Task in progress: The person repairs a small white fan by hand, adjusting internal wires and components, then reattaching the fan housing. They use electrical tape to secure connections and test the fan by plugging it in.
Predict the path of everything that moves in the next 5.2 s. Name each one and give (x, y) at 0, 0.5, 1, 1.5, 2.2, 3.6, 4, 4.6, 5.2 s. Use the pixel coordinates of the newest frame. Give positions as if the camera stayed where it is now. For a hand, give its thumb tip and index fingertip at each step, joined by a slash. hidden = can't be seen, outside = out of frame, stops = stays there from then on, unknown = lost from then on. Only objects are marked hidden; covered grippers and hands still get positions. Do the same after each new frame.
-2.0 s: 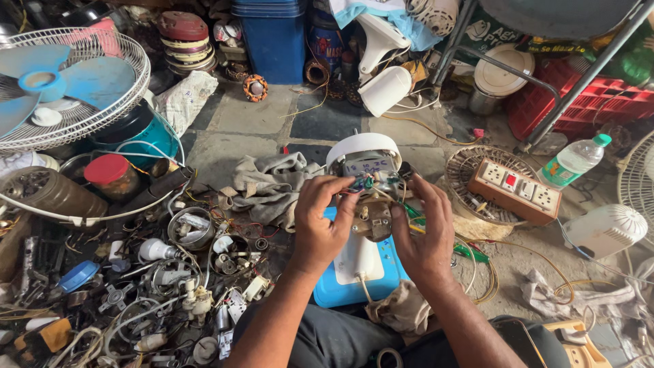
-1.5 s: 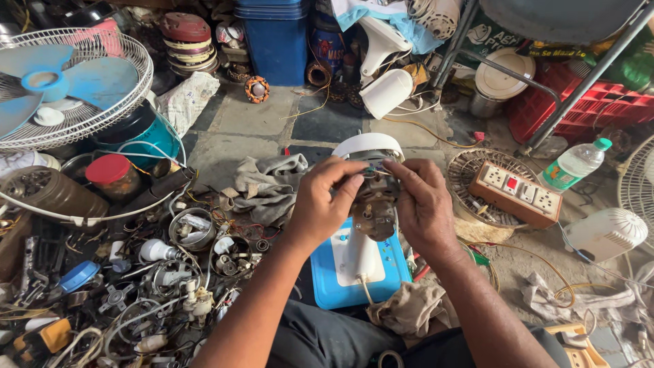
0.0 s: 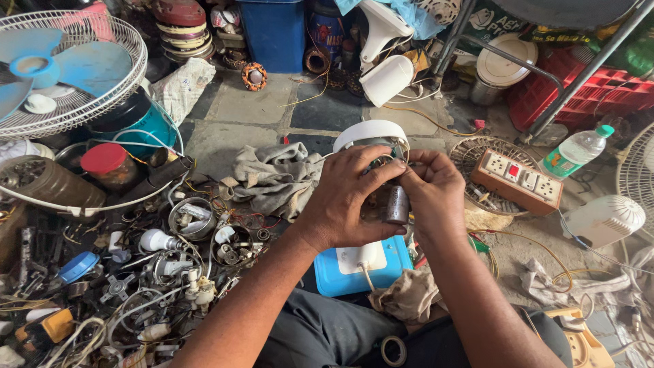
small white fan with blue base: (362, 245) (362, 249) (363, 242) (361, 240) (366, 229) (366, 229) (366, 229) (366, 229) (358, 237)
white vented motor cover: (605, 221) (605, 221) (605, 221) (605, 221) (605, 221) hidden hidden (469, 246) (431, 229)
left hand: (402, 235)/(402, 165) (402, 219)/(390, 187) (391, 237)/(406, 152) (395, 241)/(403, 154) (328, 238)/(285, 177) (307, 271)/(292, 256) (321, 223)/(315, 193) (331, 190)/(335, 176) (361, 180)/(370, 153)
right hand: (400, 164)/(407, 157) (395, 213)/(408, 182) (390, 214)/(404, 176) (465, 207)/(466, 185) (498, 244)/(500, 229) unknown

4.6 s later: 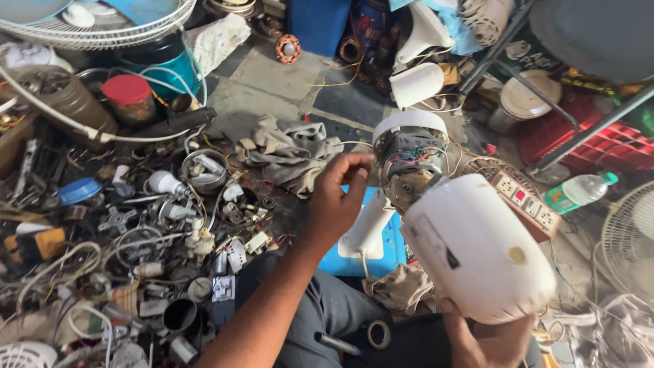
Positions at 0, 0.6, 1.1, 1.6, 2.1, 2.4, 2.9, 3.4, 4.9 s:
white vented motor cover: (478, 248) (445, 227) (442, 232) (437, 220) (433, 219) (430, 217) (423, 205) (423, 189) (418, 184)
left hand: (363, 171)/(370, 158) (400, 164)/(416, 142) (434, 149)/(456, 154) (411, 161)/(420, 142) (394, 159)/(421, 143) (383, 163)/(393, 154) (376, 133)/(377, 115) (385, 141)/(390, 120) (374, 150)/(380, 131)
right hand: (446, 302)/(514, 273) (410, 272)/(479, 259) (412, 278)/(479, 264) (403, 265)/(468, 250) (403, 266)/(471, 249) (402, 265)/(467, 248) (389, 253)/(452, 235) (385, 237)/(445, 225) (387, 230)/(468, 195)

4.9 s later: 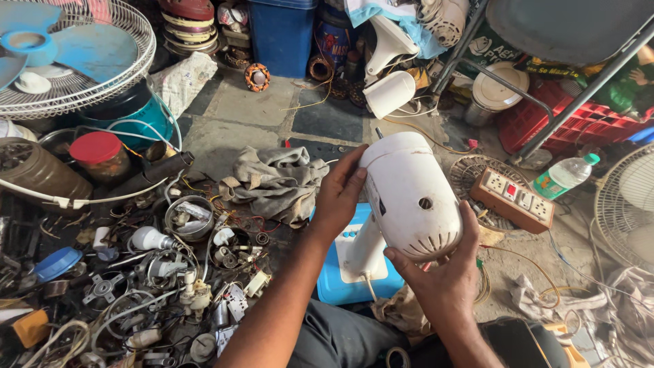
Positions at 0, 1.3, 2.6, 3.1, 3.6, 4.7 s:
small white fan with blue base: (368, 243) (373, 242) (394, 220) (341, 285) (335, 291) (351, 267)
white vented motor cover: (413, 202) (442, 206) (389, 257) (313, 367) outside (338, 344)
left hand: (361, 171)/(364, 151) (390, 198)/(391, 173) (333, 186)/(360, 179) (287, 290)/(302, 264) (289, 323)/(284, 295) (261, 278)/(284, 257)
right hand: (389, 255)/(465, 206) (424, 265)/(489, 211) (390, 332)/(447, 234) outside/(343, 321) outside/(337, 357) outside/(370, 290)

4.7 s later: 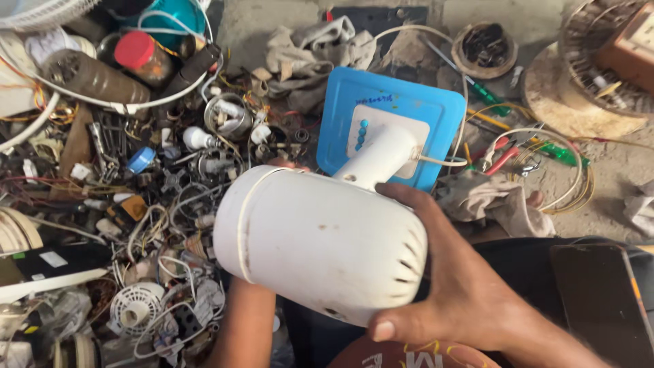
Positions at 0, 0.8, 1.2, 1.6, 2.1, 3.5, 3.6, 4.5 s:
small white fan with blue base: (374, 164) (367, 167) (380, 159) (374, 156) (377, 147) (370, 153) (362, 148) (321, 157)
white vented motor cover: (335, 247) (355, 146) (392, 114) (399, 97) (409, 85) (338, 141) (306, 140) (195, 196)
left hand: (260, 175)/(289, 153) (255, 136)/(279, 111) (278, 112)/(302, 90) (288, 96)/(308, 81) (302, 90)/(313, 73) (240, 118)/(273, 101) (225, 113)/(258, 96) (158, 148)/(186, 132)
right hand: (379, 338)/(386, 192) (402, 220)/(414, 65) (435, 175)/(446, 47) (429, 164)/(469, 11) outside outside outside (463, 107)/(463, 99)

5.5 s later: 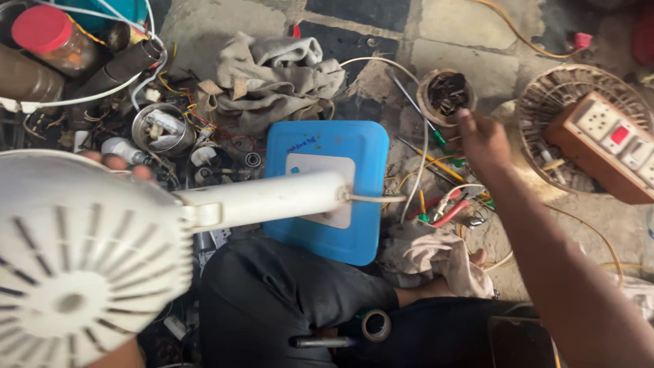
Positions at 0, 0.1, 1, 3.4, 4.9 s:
small white fan with blue base: (261, 201) (247, 199) (261, 33) hidden (375, 203)
white vented motor cover: (87, 261) (72, 262) outside hidden (339, 223)
beige rag: (434, 260) (434, 260) (434, 260) outside (641, 283)
black smartphone: (521, 343) (521, 343) (521, 343) (521, 343) (591, 331)
left hand: (30, 215)/(68, 196) (24, 211)/(63, 192) outside unknown
right hand: (458, 116)/(446, 127) (476, 116)/(465, 125) (502, 92)/(509, 22) (641, 255)/(641, 212) (537, 341)/(611, 301)

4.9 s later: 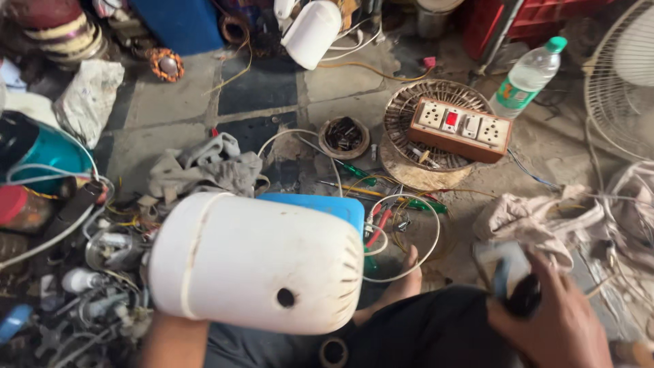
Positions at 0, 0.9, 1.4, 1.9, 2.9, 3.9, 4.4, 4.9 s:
small white fan with blue base: (301, 240) (282, 292) (252, 286) (360, 241) (411, 248) (383, 237) (307, 225) (279, 236)
white vented motor cover: (276, 268) outside (270, 349) hidden hidden (477, 244) (364, 193) (301, 195)
black smartphone: (508, 276) (507, 201) (474, 216) stops
left hand: (171, 219)/(196, 208) outside/(213, 341) (215, 341)/(253, 296) (408, 237)/(408, 214) (233, 209)/(213, 188) (269, 310)/(269, 303) (157, 259)/(150, 253) (263, 210)/(246, 204)
right hand: (488, 307)/(525, 245) (501, 224)/(529, 191) (435, 245)/(436, 210) (424, 224)/(425, 197) (450, 250)/(452, 226) (426, 237)/(427, 214) (304, 210)/(300, 181) (313, 215)/(302, 186)

